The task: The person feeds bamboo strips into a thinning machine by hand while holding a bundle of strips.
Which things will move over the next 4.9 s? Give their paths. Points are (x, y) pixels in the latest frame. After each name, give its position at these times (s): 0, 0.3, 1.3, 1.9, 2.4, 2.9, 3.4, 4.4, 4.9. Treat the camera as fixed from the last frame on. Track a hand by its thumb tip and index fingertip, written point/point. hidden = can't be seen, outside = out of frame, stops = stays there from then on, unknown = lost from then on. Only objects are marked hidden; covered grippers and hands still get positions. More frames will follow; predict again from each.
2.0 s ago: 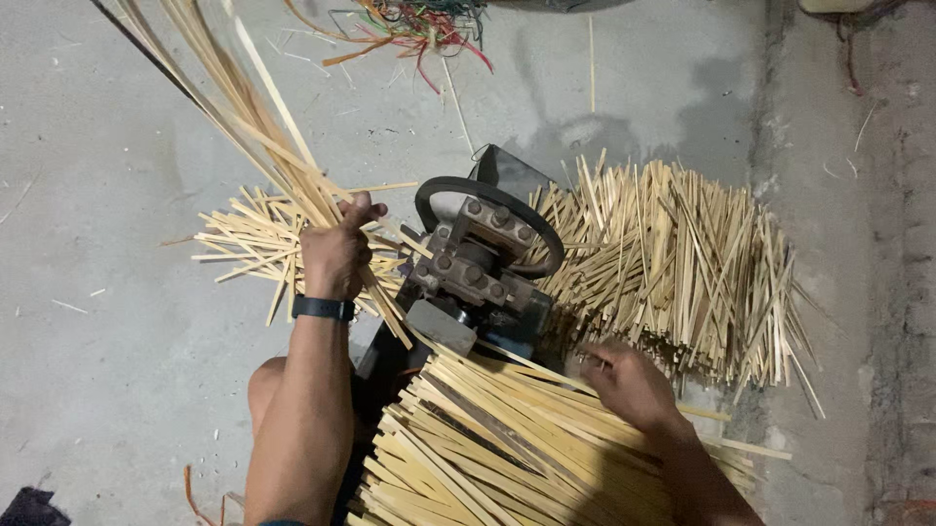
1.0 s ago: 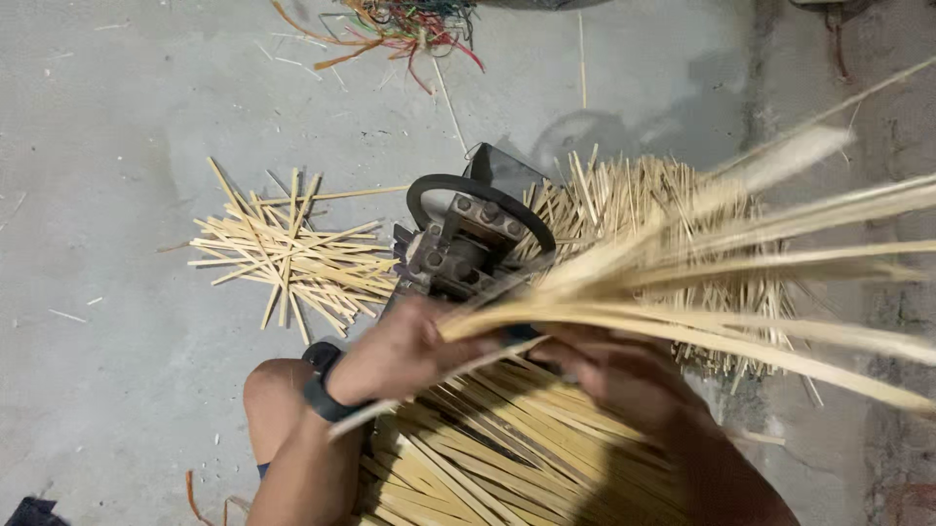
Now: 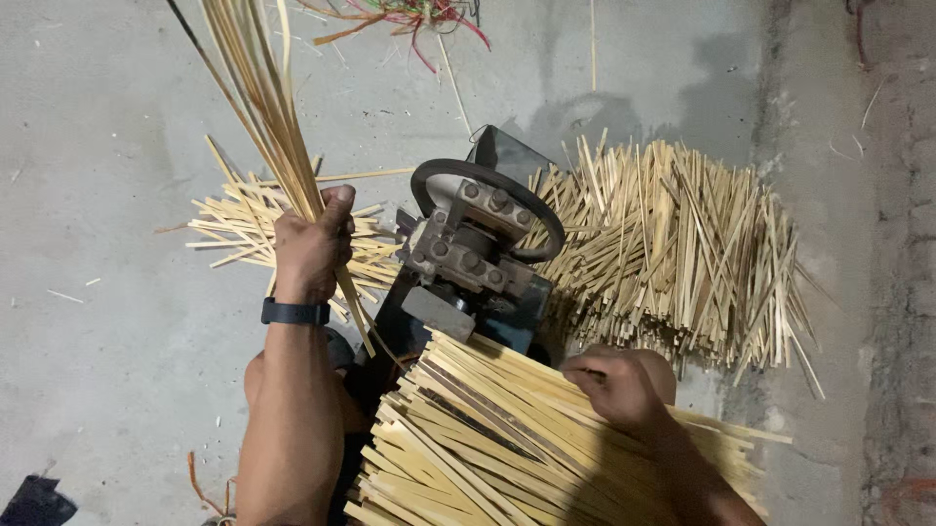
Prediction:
bundle of thin bamboo strips: (281, 146) (289, 142) (312, 148) (273, 136) (234, 143) (290, 145) (323, 137) (290, 130) (262, 134)
single bamboo strip: hidden (582, 385) (590, 327) (350, 212) hidden hidden hidden hidden hidden
single bamboo strip: hidden hidden hidden (581, 378) (638, 354) (451, 259) hidden hidden hidden
single bamboo strip: hidden hidden hidden hidden hidden hidden hidden (509, 288) (300, 179)
left hand: (347, 191)/(348, 198) (351, 192)/(353, 200) (379, 202)/(371, 205) (337, 176)/(355, 189) (312, 176)/(331, 193) (357, 186)/(371, 195) (381, 208)/(377, 186) (369, 195)/(360, 216) (319, 164)/(340, 173)
right hand: (564, 376)/(561, 371) (571, 382)/(577, 376) (559, 325)/(551, 307) (586, 379)/(590, 389) (610, 346)/(607, 339) (580, 335)/(576, 329) (561, 349)/(565, 307) (569, 326)/(564, 311) (582, 381)/(587, 379)

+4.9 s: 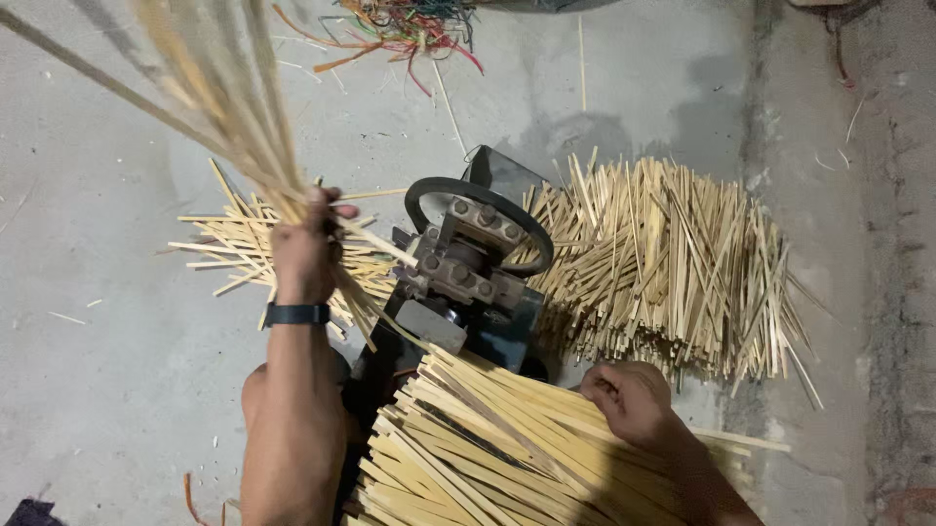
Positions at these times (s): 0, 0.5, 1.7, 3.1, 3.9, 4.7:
bundle of thin bamboo strips: (263, 161) (248, 154) (301, 162) (591, 180) (375, 162) (303, 168)
single bamboo strip: hidden (587, 390) (615, 354) hidden hidden hidden
single bamboo strip: hidden hidden hidden hidden (558, 362) (520, 306)
left hand: (318, 187)/(339, 195) (316, 189)/(333, 199) (366, 212)/(363, 224) (462, 295)/(480, 276) (388, 255)/(396, 242) (369, 223)/(369, 246)
right hand: (581, 392)/(586, 390) (590, 392)/(594, 396) (600, 347)/(600, 348) (544, 356)/(558, 312) (564, 366)/(559, 361) (581, 336)/(580, 337)

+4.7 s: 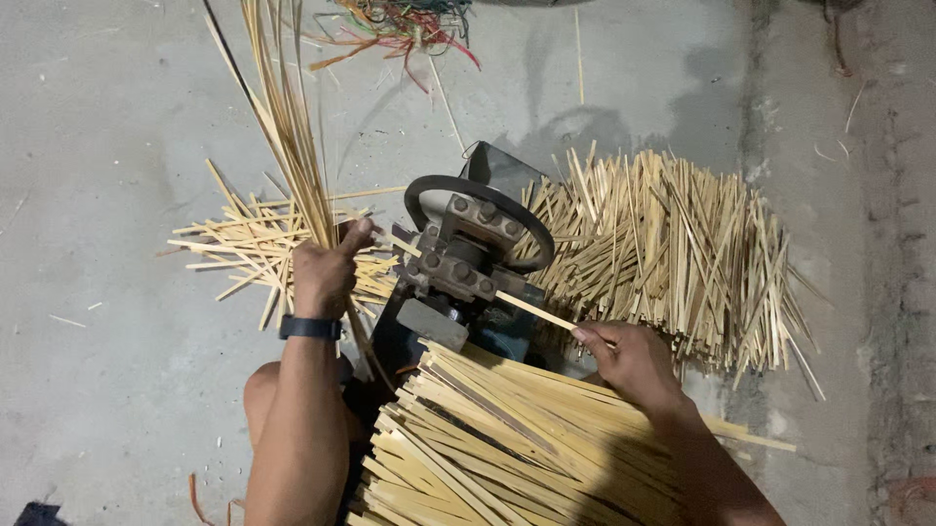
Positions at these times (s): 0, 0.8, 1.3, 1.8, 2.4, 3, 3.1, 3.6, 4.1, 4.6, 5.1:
bundle of thin bamboo strips: (300, 168) (234, 173) (294, 170) (187, 183) (296, 175) (333, 151) (605, 206) (270, 149) (309, 167) (302, 169) (262, 150)
single bamboo strip: hidden (633, 355) (339, 217) hidden hidden hidden hidden hidden hidden hidden hidden
single bamboo strip: hidden hidden hidden (615, 380) (508, 305) hidden hidden hidden hidden hidden hidden
single bamboo strip: hidden hidden hidden hidden hidden hidden hidden (661, 357) (513, 304) hidden hidden
left hand: (367, 223)/(367, 246) (321, 200)/(326, 216) (363, 207)/(374, 230) (273, 198)/(286, 223) (377, 223)/(373, 233) (393, 220)/(386, 235) (463, 302)/(467, 287) (325, 192)/(344, 199) (369, 217)/(366, 224) (351, 206)/(361, 220) (315, 193)/(318, 183)
right hand: (580, 334)/(579, 334) (598, 349)/(596, 342) (562, 382)/(565, 371) (609, 382)/(606, 377) (571, 340)/(572, 333) (556, 353)/(563, 315) (545, 355)/(560, 309) (621, 347)/(622, 342) (573, 337)/(572, 332) (580, 390)/(579, 385) (588, 396)/(577, 388)

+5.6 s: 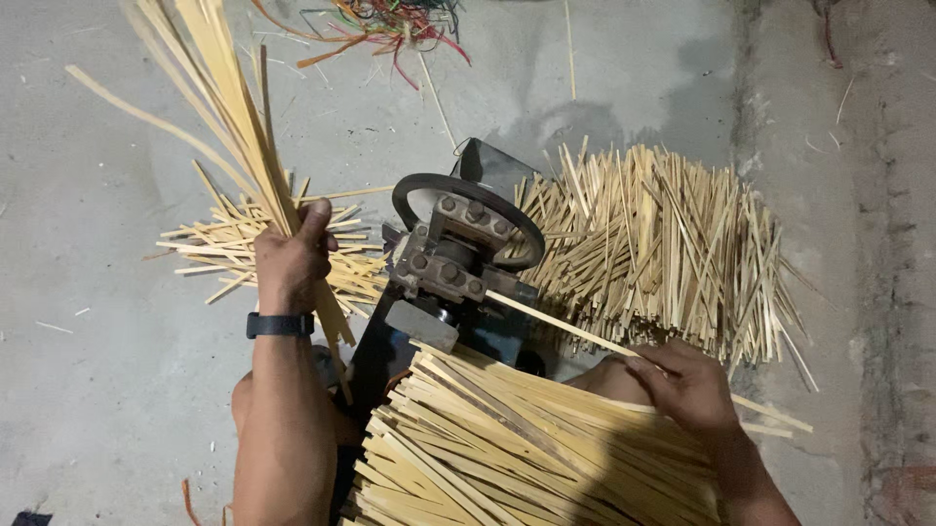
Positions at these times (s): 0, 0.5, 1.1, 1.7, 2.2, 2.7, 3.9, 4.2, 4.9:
bundle of thin bamboo strips: (260, 168) (293, 169) (187, 172) (250, 207) (287, 238) (278, 243) (359, 144) (204, 165) (279, 170)
single bamboo strip: (636, 355) (525, 309) hidden hidden hidden hidden hidden hidden hidden
single bamboo strip: hidden hidden hidden hidden hidden hidden (587, 333) (623, 354) (307, 206)
left hand: (326, 202)/(328, 214) (360, 212)/(365, 222) (280, 203)/(290, 216) (305, 237)/(307, 251) (326, 287)/(305, 285) (319, 270)/(322, 275) (410, 285)/(407, 276) (296, 224)/(304, 230) (345, 209)/(358, 219)
right hand: (636, 363)/(635, 353) (580, 346)/(576, 337) (575, 393)/(573, 391) (575, 410)/(575, 399) (581, 391)/(580, 380) (577, 361)/(581, 340) (605, 343)/(597, 348) (616, 350)/(609, 356) (558, 404)/(557, 399)

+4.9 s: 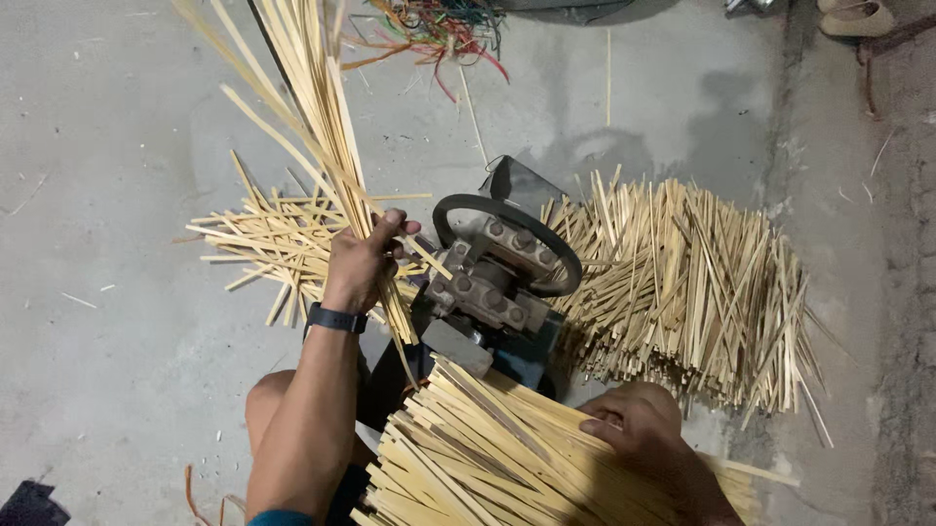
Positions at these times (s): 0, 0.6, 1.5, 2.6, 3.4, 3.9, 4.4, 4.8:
bundle of thin bamboo strips: (336, 168) (228, 185) (294, 166) (344, 165) (282, 158) (312, 161) (345, 174) (283, 157)
single bamboo strip: hidden (664, 402) (341, 185) hidden hidden hidden hidden hidden
single bamboo strip: hidden hidden hidden (628, 367) (344, 209) hidden hidden hidden
single bamboo strip: hidden hidden hidden hidden hidden (647, 392) (524, 319) (336, 185)
left hand: (395, 211)/(405, 222) (292, 200)/(312, 217) (374, 197)/(376, 210) (405, 226)/(400, 239) (350, 191)/(369, 206) (375, 204)/(378, 221) (404, 228)/(404, 240) (369, 196)/(373, 212)
right hand: (581, 423)/(579, 419) (672, 407)/(670, 421) (588, 369)/(588, 355) (604, 353)/(598, 349) (599, 412)/(600, 411) (638, 388)/(634, 386) (590, 355)/(583, 367) (593, 381)/(589, 379)

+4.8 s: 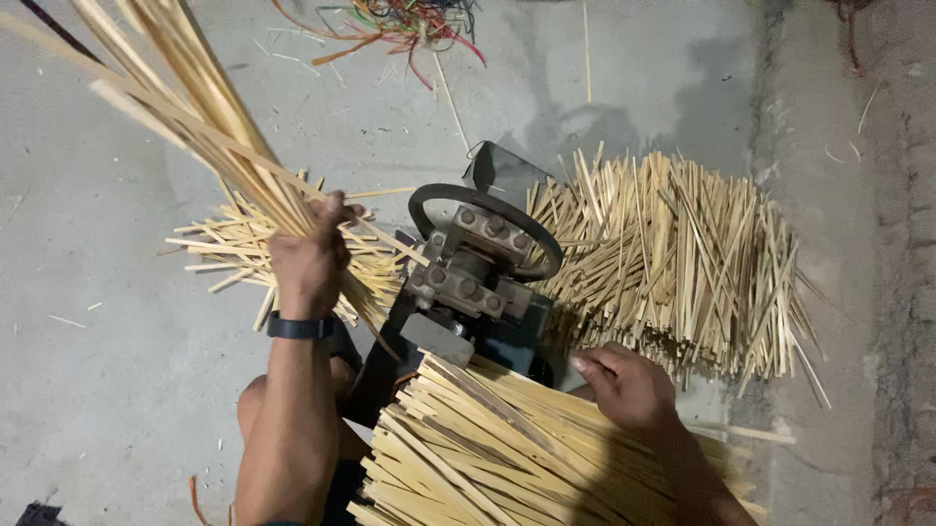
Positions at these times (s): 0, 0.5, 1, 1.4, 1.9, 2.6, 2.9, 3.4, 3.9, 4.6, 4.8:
bundle of thin bamboo strips: (241, 161) (693, 316) (274, 171) (334, 174) (325, 177) (266, 182) (319, 191) (432, 181) (252, 160) (306, 183) (305, 189)
single bamboo strip: hidden hidden (618, 351) (350, 213) hidden hidden hidden hidden hidden hidden hidden
single bamboo strip: hidden hidden hidden hidden hidden (560, 323) (374, 223) hidden hidden hidden hidden
left hand: (335, 194)/(342, 210) (518, 368)/(496, 365) (345, 207)/(352, 227) (347, 210)/(388, 215) (373, 269)/(365, 279) (353, 241)/(339, 249) (384, 225)/(388, 236) (435, 290)/(445, 277) (322, 212)/(335, 229) (354, 217)/(361, 231) (348, 215)/(358, 227)
right hand: (578, 364)/(576, 363) (577, 378)/(565, 352) (596, 340)/(587, 336) (576, 384)/(581, 378) (590, 394)/(591, 397) (594, 349)/(592, 332) (590, 347)/(590, 339) (578, 368)/(594, 335) (661, 367)/(662, 353) (578, 401)/(579, 394) (605, 386)/(611, 390)

